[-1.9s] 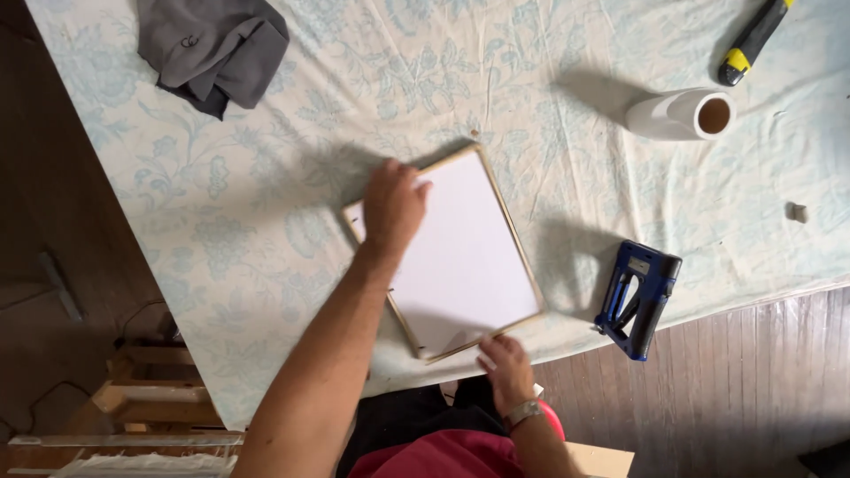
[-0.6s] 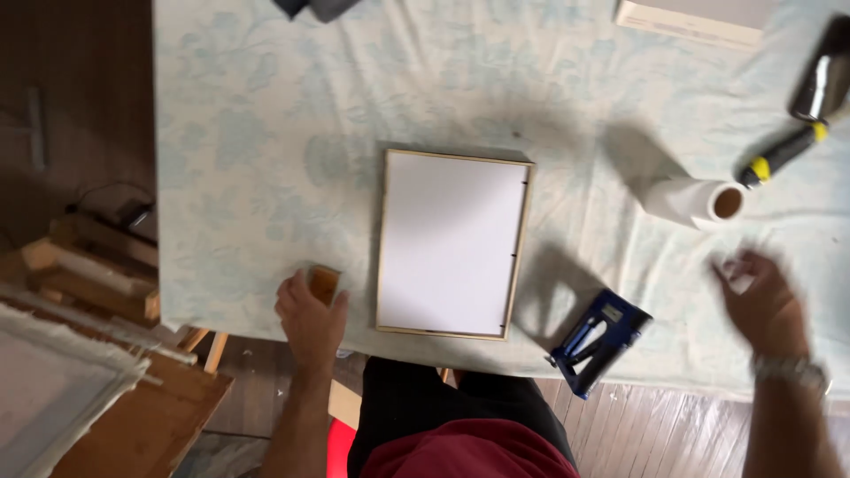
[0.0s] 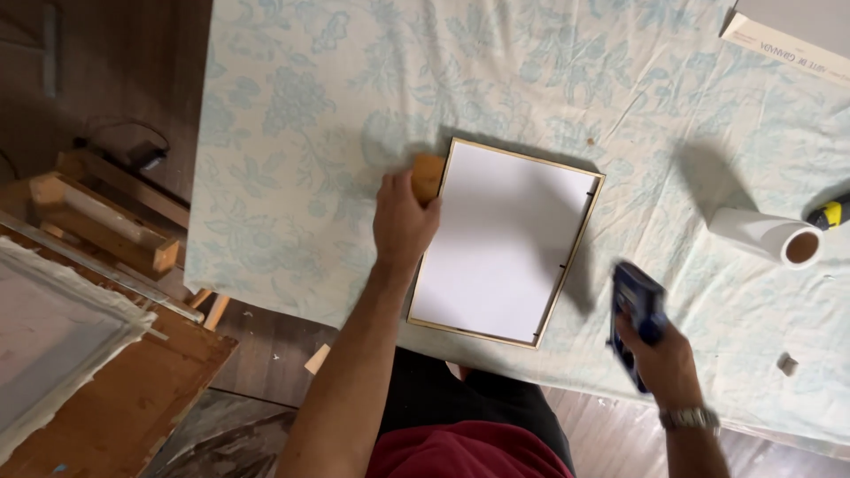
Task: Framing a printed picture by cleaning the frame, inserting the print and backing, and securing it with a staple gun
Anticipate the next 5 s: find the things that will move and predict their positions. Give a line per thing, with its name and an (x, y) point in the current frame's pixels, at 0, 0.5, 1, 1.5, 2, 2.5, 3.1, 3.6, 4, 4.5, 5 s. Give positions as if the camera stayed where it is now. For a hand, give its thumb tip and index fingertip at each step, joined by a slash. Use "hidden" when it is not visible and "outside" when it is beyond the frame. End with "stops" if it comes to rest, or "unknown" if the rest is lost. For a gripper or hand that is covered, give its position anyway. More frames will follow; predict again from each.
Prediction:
blue staple gun: (636, 316) (502, 176) (496, 166) (486, 164) (485, 199) (470, 248) (463, 244) (461, 246) (456, 247) (462, 300) (445, 330)
small wooden block: (426, 179) (441, 139) (434, 133) (440, 134) (438, 156) (424, 215) (426, 213) (425, 214) (424, 215) (409, 274) (406, 287)
left hand: (436, 204)/(407, 176) (458, 168)/(430, 110) (456, 167)/(434, 118) (455, 169)/(437, 122) (446, 194)/(429, 141) (437, 242)/(417, 192) (433, 241)/(417, 188) (433, 243)/(416, 191) (431, 244)/(414, 194) (421, 302)/(403, 252) (414, 318)/(398, 267)
right hand: (617, 323)/(624, 325) (502, 194)/(514, 180) (496, 181)/(506, 169) (491, 181)/(505, 173) (492, 223)/(507, 209) (475, 269)/(490, 260) (470, 266)/(483, 254) (472, 267)/(482, 257) (469, 268)/(484, 262) (469, 321)/(483, 308) (455, 351)/(467, 337)

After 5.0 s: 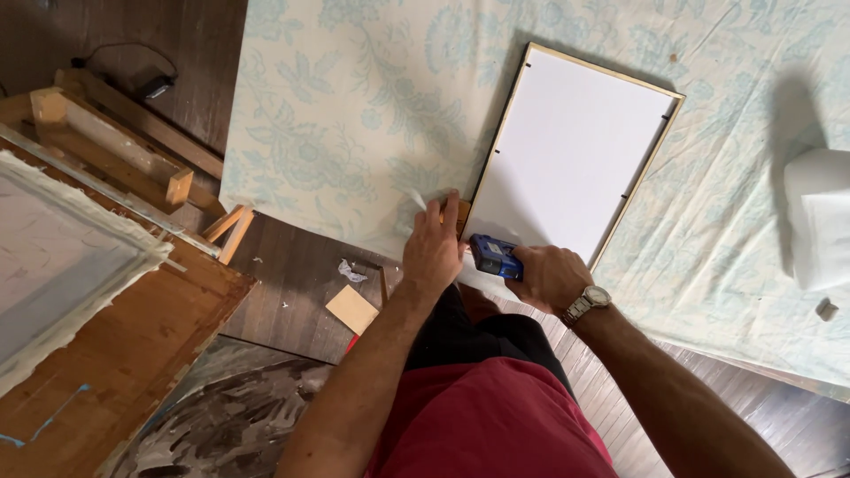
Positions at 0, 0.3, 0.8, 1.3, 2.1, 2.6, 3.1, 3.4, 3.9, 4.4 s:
blue staple gun: (499, 259) (498, 257) (495, 256) (493, 256) (643, 317) (621, 211) (659, 128) (658, 121) (657, 123) (599, 132)
small wooden block: (461, 214) (461, 212) (462, 212) (463, 212) (458, 84) (664, 68) (662, 71) (679, 54) (682, 55) (594, 33)
left hand: (464, 248)/(456, 190) (465, 243)/(457, 189) (461, 242)/(456, 188) (458, 240)/(455, 189) (444, 116)/(460, 56) (624, 86)/(653, 69) (625, 72)/(682, 44) (662, 49)/(682, 43) (666, 49)/(688, 41) (586, 38)/(620, 23)
right hand: (508, 281)/(520, 269) (506, 279)/(518, 266) (503, 277)/(514, 264) (504, 279)/(515, 267) (621, 306)/(619, 322) (614, 205)/(603, 226) (647, 133)/(643, 157) (643, 128)/(646, 155) (644, 130)/(644, 157) (587, 138)/(590, 158)

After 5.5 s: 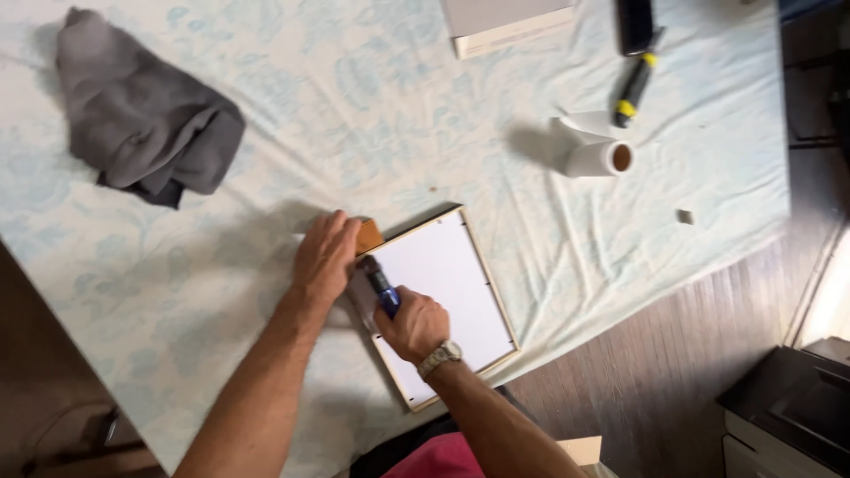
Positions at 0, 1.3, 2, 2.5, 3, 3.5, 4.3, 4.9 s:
black picture frame with print and white backing: (430, 300) (424, 306) (421, 310) (446, 289) stops
blue staple gun: (381, 288) (475, 217) (481, 238) (562, 313) (503, 341) (413, 352) (400, 348) (414, 333)
small wooden block: (365, 235) (467, 393) (420, 383) (343, 331) (348, 325) stops
left hand: (347, 252)/(360, 224) (446, 390)/(451, 381) (404, 372)/(400, 370) (342, 314)/(335, 318) (340, 324)/(327, 312) (380, 344)/(337, 329) (374, 347)/(338, 333) (376, 342)/(332, 328)
right hand: (376, 307)/(393, 311) (478, 259)/(476, 227) (473, 273)/(479, 247) (538, 337)/(556, 319) (508, 362)/(508, 343) (424, 371)/(428, 349) (411, 365)/(423, 348) (426, 352)/(432, 330)

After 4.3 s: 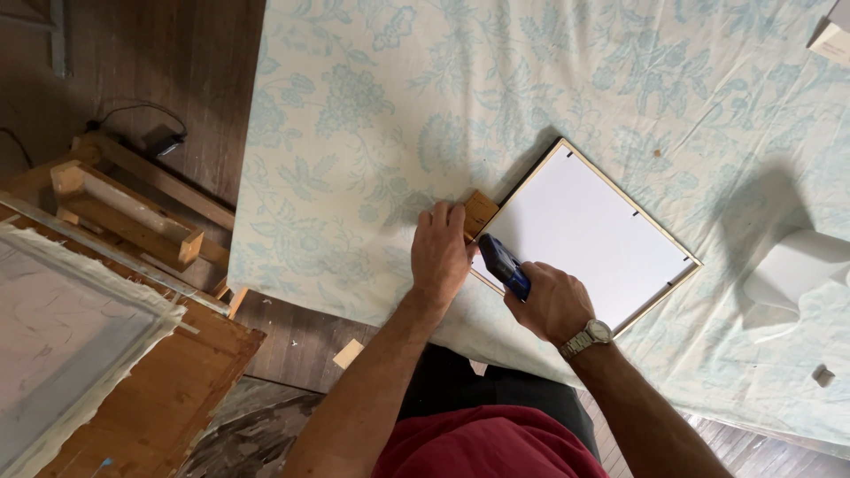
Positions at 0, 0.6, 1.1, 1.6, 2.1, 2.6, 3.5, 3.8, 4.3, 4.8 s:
blue staple gun: (506, 270) (532, 267) (578, 207) (572, 208) (560, 204) (571, 212) (741, 397) (731, 395) (751, 400) (751, 400)
small wooden block: (475, 214) (480, 211) (537, 154) (536, 154) (527, 161) (542, 168) (481, 195) (458, 174) (395, 164) (395, 164)
left hand: (474, 252)/(462, 213) (487, 248)/(469, 203) (545, 188)/(526, 123) (536, 189)/(526, 122) (530, 189)/(527, 133) (539, 193)/(552, 137) (492, 228)/(480, 160) (456, 207)/(461, 155) (491, 198)/(485, 180) (528, 171)/(519, 164)
right hand: (503, 292)/(522, 288) (530, 292)/(546, 278) (575, 225)/(593, 223) (572, 227)/(590, 223) (574, 228)/(583, 225) (581, 246)/(592, 235) (762, 387)/(731, 394) (734, 390)/(725, 392) (634, 366)/(653, 358) (622, 338)/(638, 332)

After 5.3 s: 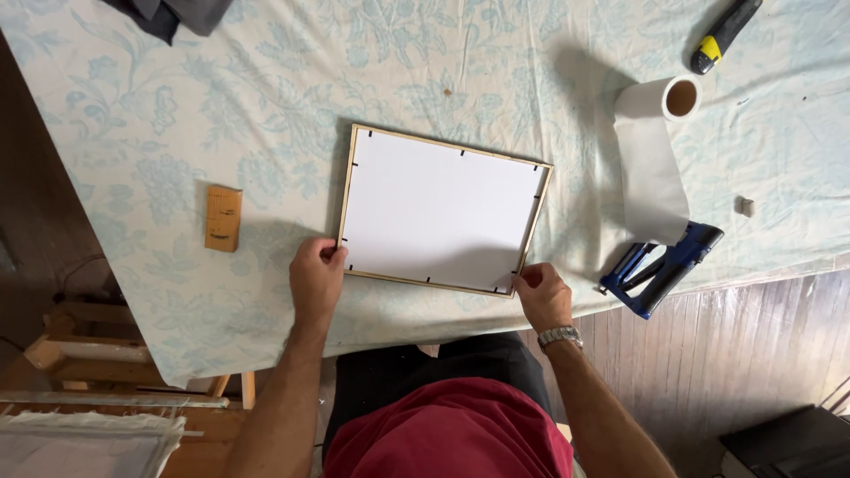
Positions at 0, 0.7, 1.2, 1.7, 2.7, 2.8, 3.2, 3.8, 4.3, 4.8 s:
black picture frame with print and white backing: (444, 210) (444, 208) (445, 205) (445, 211) (464, 197) (456, 245) (436, 240) (458, 297) (458, 297) (447, 311)
left hand: (346, 247)/(334, 244) (348, 237)/(337, 238) (350, 236)/(338, 238) (352, 253)/(339, 245) (337, 153)/(351, 150) (335, 187)/(353, 185) (208, 264)/(282, 227) (326, 300)/(339, 259) (324, 309)/(335, 254) (338, 283)/(350, 255)
right hand: (512, 277)/(526, 275) (490, 313)/(492, 292) (431, 306)/(424, 281) (507, 286)/(522, 273) (617, 181)/(580, 178) (596, 207)/(563, 217) (570, 294)/(518, 275) (618, 316)/(546, 287) (616, 288)/(548, 272) (551, 378)/(519, 363)

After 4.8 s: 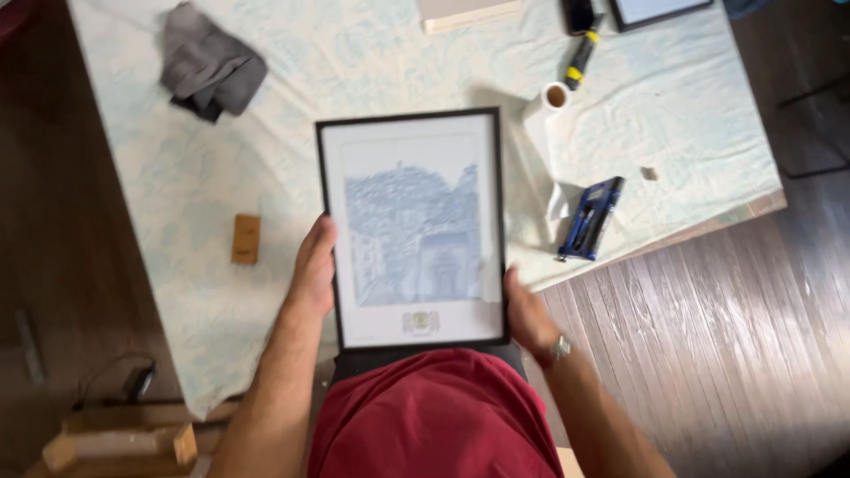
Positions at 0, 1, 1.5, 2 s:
black picture frame with print and white backing: (414, 230) (784, 119) (718, 96) (721, 62)
left hand: (333, 223)/(342, 213) (474, 219)/(473, 224) unknown
right hand: (501, 265)/(490, 293) (765, 142)/(749, 140) (688, 88)/(668, 94) (660, 74)/(647, 76)

